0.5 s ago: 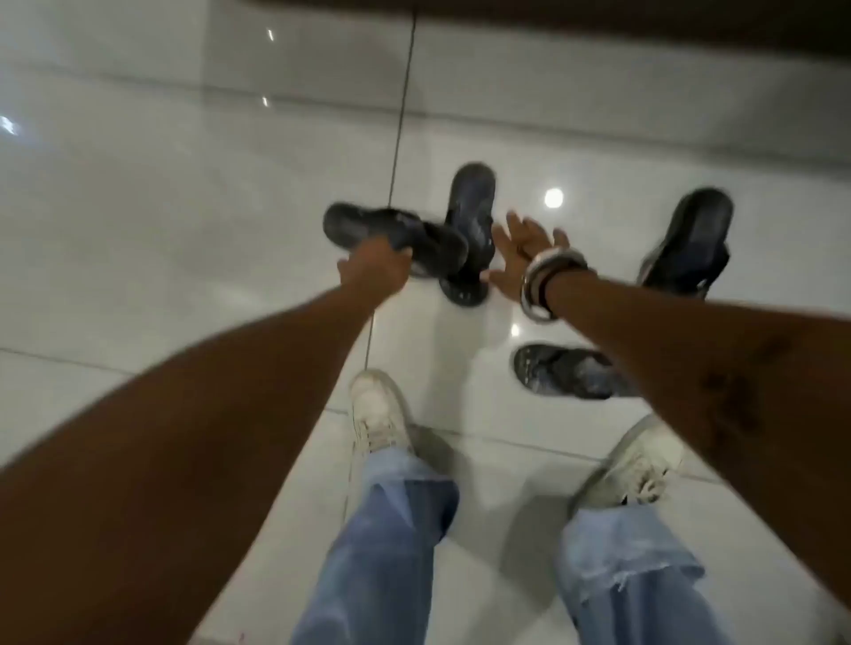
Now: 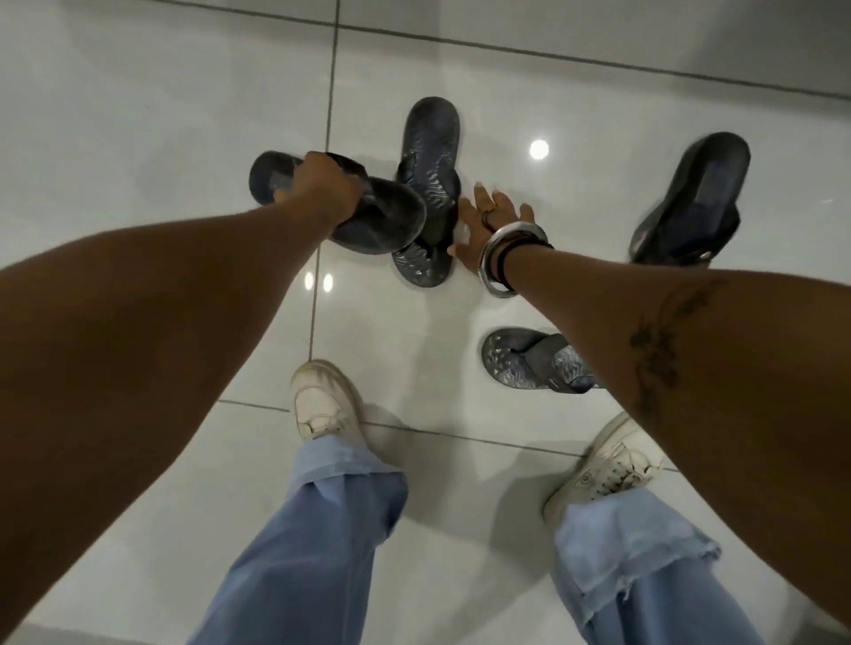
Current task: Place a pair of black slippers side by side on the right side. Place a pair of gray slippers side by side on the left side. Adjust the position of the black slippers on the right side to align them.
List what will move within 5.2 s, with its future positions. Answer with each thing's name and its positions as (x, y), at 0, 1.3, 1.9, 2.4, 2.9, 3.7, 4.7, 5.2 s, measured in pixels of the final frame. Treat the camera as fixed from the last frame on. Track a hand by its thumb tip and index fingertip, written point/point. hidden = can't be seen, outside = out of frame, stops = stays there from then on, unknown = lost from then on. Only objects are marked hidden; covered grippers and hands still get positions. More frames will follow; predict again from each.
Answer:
black flip-flop with metal badge: (339, 203) (612, 220) (610, 222) (610, 222) (610, 222) (610, 222) (610, 222) (614, 214)
black flip-flop: (691, 213) (722, 231) (697, 235) stops
gray patterned flip-flop: (428, 192) (428, 192) (425, 198) (340, 217) (362, 218) (349, 212) (283, 130) (288, 126)
gray patterned flip-flop: (561, 363) (561, 363) (561, 353) (442, 241) (424, 235) (410, 234) (353, 143) (363, 140)
left hand: (353, 199)/(338, 183) (648, 234)/(624, 234) (431, 236)/(425, 226) (345, 240)/(348, 228) (365, 247)/(368, 231) (379, 225)/(375, 228) (314, 131)/(302, 126) (402, 124)/(365, 118)
right hand: (456, 243)/(464, 194) (674, 291)/(692, 252) (517, 378)/(537, 358) (489, 276)/(444, 261) (405, 257)/(407, 244) (502, 282)/(499, 271) (469, 287)/(481, 231) (553, 236)/(571, 210)

